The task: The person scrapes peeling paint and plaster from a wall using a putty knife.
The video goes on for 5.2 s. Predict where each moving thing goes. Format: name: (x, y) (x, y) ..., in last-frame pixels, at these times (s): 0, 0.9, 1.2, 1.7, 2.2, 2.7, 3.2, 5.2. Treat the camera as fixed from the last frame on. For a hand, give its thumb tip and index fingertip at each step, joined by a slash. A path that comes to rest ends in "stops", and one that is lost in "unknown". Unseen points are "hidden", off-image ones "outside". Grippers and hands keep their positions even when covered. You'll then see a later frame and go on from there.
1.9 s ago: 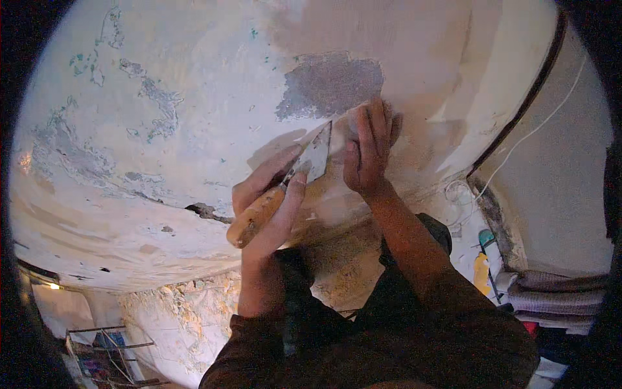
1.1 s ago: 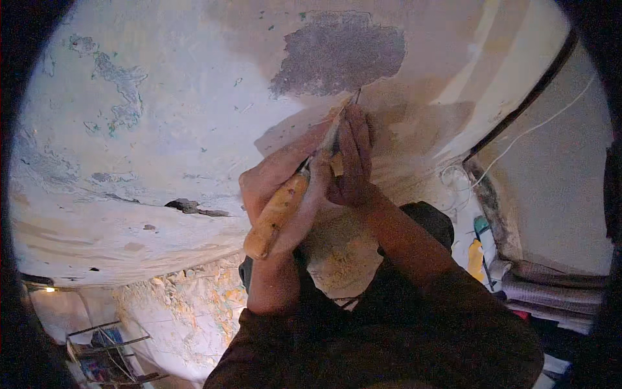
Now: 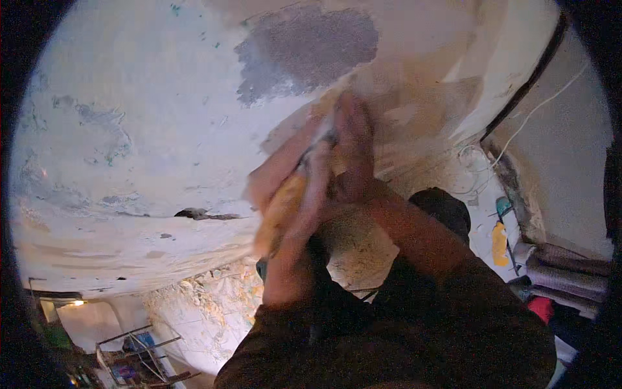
putty knife with wooden handle: (304, 164) (263, 192) (281, 182) (271, 194) (268, 201) (270, 199) (275, 192) (270, 190)
left hand: (323, 153)/(312, 130) (275, 179)/(267, 154) (290, 171)/(283, 146) (292, 180)/(280, 154) (283, 184)/(271, 159) (286, 182)/(281, 154) (288, 180)/(279, 155) (283, 186)/(281, 159)
right hand: (311, 160)/(327, 116) (289, 198)/(291, 152) (292, 189)/(302, 145) (293, 192)/(295, 155) (294, 194)/(290, 159) (299, 187)/(295, 153) (299, 189)/(299, 150) (297, 199)/(297, 158)

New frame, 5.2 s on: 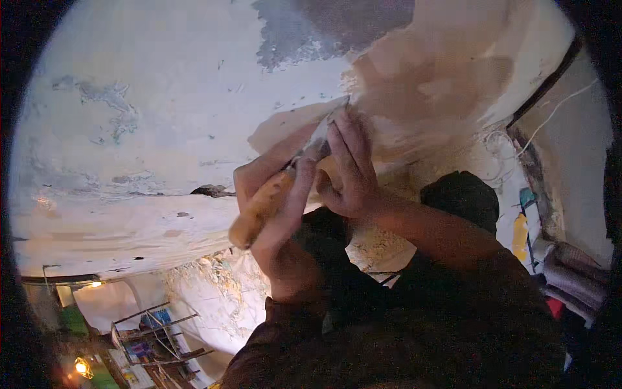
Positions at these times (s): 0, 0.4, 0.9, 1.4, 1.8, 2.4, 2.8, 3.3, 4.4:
putty knife with wooden handle: (294, 165) (291, 170) (288, 173) (290, 174) (298, 167) (297, 175) (307, 163) (304, 166) (322, 159)
left hand: (308, 161)/(307, 131) (308, 160)/(304, 133) (315, 160)/(308, 134) (313, 156)/(309, 134) (318, 159)/(316, 132) (315, 163)/(312, 142) (329, 148)/(322, 123) (324, 168)/(320, 146) (343, 160)/(335, 140)
right hand: (322, 176)/(323, 131) (321, 176)/(326, 131) (322, 178)/(327, 134) (316, 182)/(326, 137) (317, 186)/(327, 139) (315, 187)/(324, 139) (317, 186)/(333, 136) (315, 191)/(328, 142) (316, 183)/(340, 133)

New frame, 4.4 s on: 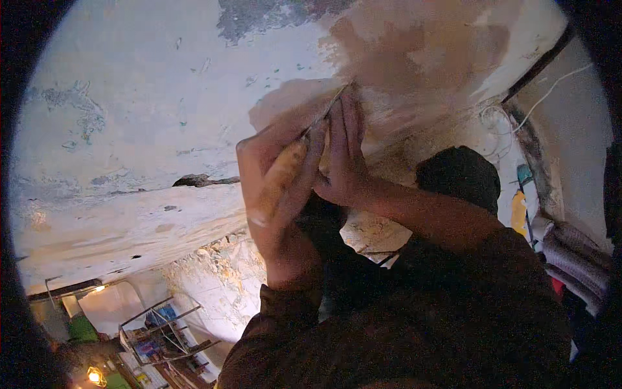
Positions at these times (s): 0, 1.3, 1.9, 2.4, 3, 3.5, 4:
putty knife with wooden handle: (306, 137) (252, 150) (301, 140) (311, 132) (293, 136) (280, 156) (285, 153)
left hand: (327, 136)/(317, 115) (243, 174)/(235, 150) (289, 161)/(280, 134) (313, 158)/(300, 121) (306, 164)/(277, 143) (284, 211)/(271, 200) (280, 223)/(276, 226)
right hand: (303, 164)/(325, 109) (296, 149)/(291, 108) (311, 137)/(323, 83) (313, 132)/(334, 71) (332, 145)/(306, 140) (297, 176)/(288, 146) (301, 173)/(288, 137)

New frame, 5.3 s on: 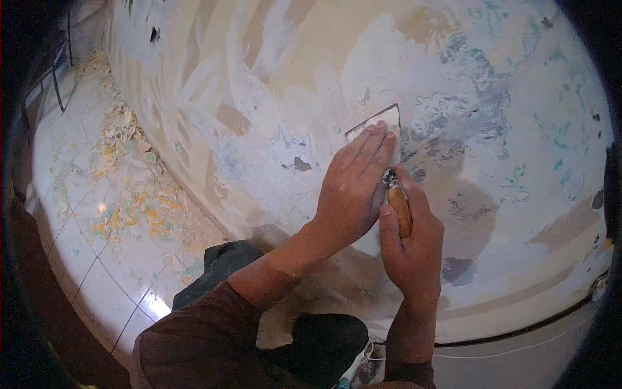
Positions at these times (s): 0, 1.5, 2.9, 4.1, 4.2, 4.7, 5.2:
putty knife with wooden handle: (390, 175) (375, 177) (379, 169) (375, 163) (375, 163) (370, 161) (363, 160)
left hand: (377, 178)/(387, 137) (371, 162)/(385, 121) (375, 153)/(393, 114) (371, 148)/(387, 108) (371, 146)/(387, 106) (369, 148)/(383, 107) (361, 150)/(370, 108)
right hand: (386, 209)/(399, 170) (374, 201)/(378, 174) (374, 192)/(382, 165) (372, 188)/(376, 163) (370, 186)/(373, 161) (367, 185)/(369, 159) (361, 186)/(363, 159)

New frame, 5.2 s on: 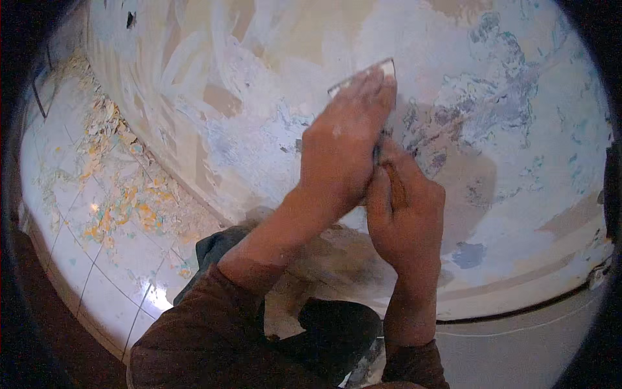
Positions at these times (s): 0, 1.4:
putty knife with wooden handle: (381, 144) (381, 167)
left hand: (377, 132)/(388, 84) (374, 149)/(386, 101)
right hand: (381, 175)/(381, 143) (376, 190)/(378, 161)

